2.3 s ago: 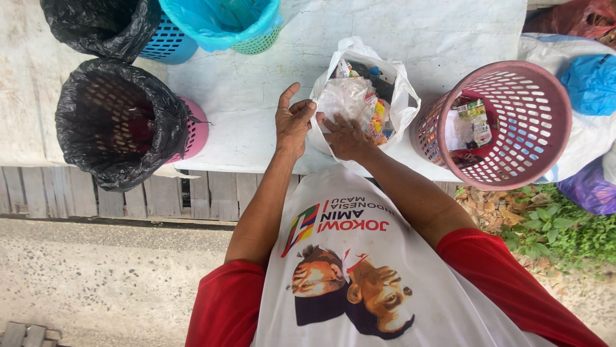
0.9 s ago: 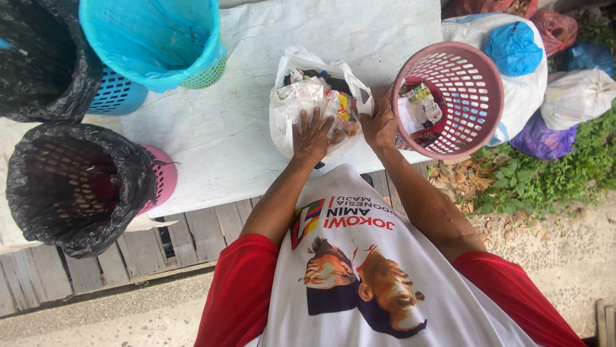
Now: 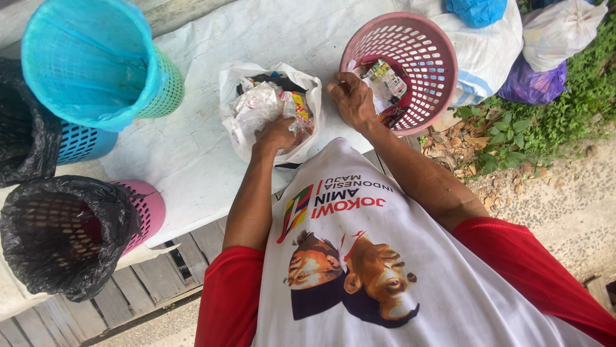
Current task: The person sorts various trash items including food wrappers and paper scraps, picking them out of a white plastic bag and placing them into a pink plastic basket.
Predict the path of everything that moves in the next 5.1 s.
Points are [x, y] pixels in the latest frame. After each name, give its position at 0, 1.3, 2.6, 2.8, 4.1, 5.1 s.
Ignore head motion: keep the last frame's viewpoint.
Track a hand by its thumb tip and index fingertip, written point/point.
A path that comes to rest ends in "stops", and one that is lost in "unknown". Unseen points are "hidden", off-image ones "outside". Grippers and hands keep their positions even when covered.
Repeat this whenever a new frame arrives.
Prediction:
white plastic bag: [271, 112] [239, 125] stops
flattened fresh milk carton: [387, 78] [370, 86] [376, 89] [377, 82] [237, 118] [221, 110]
left hand: [295, 136]/[293, 118] [348, 77]/[347, 84] [357, 70]/[355, 87] [353, 66]/[352, 76] [198, 116]/[203, 121] [245, 86]/[265, 90]
right hand: [332, 86]/[339, 77] [390, 89]/[389, 96] [410, 83]/[400, 86] [418, 78]/[407, 78] [242, 108]/[245, 113] [337, 55]/[323, 63]

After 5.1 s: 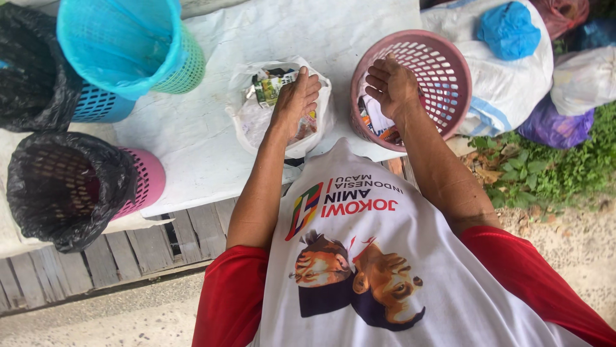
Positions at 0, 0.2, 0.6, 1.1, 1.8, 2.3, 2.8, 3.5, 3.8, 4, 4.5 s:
white plastic bag: [279, 108] [279, 108] [279, 108] [279, 108] [279, 108] [279, 108] [279, 108] [279, 108] [267, 121] [265, 122] [271, 115]
folded white paper: [377, 114] [377, 114] [377, 114] [381, 106] [380, 108] [382, 111] [394, 103] [324, 83] [281, 97] [261, 110] [260, 123]
left hand: [303, 71]/[316, 80] [339, 65]/[346, 76] [380, 72]/[377, 86] [359, 96]/[359, 105] [372, 110]/[364, 103] [374, 108]/[369, 97] [381, 98]/[379, 87] [291, 86]/[292, 74] [234, 105]/[235, 100] [217, 118]/[223, 115] [229, 120]/[224, 117]
right hand: [391, 54]/[374, 62] [416, 59]/[396, 67] [441, 71]/[424, 79] [418, 88]/[409, 93] [411, 96]/[402, 102] [403, 113]/[403, 111] [414, 106]/[415, 101] [355, 80]/[348, 71] [308, 87]/[301, 75] [283, 99]/[275, 88] [275, 117]/[268, 108]

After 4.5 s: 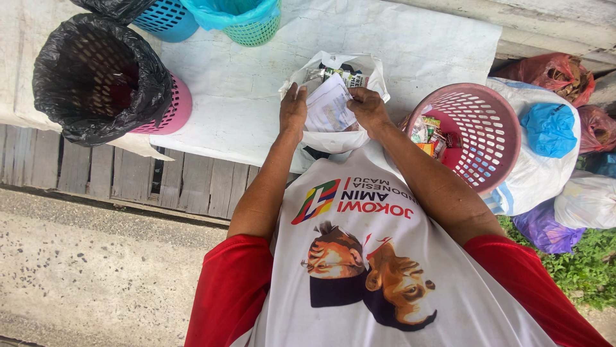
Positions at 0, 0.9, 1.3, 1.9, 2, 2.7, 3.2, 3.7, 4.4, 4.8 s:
white plastic bag: [334, 102] [350, 103] [349, 103] [356, 100] [358, 98] [350, 103] stops
folded white paper: [329, 104] [360, 115] [363, 116] [344, 118] stops
orange spaghetti wrapper with clear plastic: [421, 158] [421, 158] [421, 158] [421, 158] [421, 158] [422, 155] [401, 160] [416, 152] [465, 121] [385, 88]
left hand: [304, 88]/[296, 84] [346, 132]/[351, 112] [349, 129]/[354, 108] [401, 104]/[396, 101] [421, 105]/[414, 111] [414, 128]/[405, 133] [398, 123]/[391, 130] [407, 121]/[400, 126] [436, 88]/[434, 94] [337, 85]/[327, 62]
right hand: [348, 104]/[344, 93] [402, 101]/[402, 95] [403, 100]/[403, 96] [469, 104]/[467, 105] [481, 113]/[479, 115] [449, 142]/[447, 139] [417, 152]/[422, 146] [428, 147]/[432, 144] [481, 124]/[493, 127] [406, 87]/[406, 84]

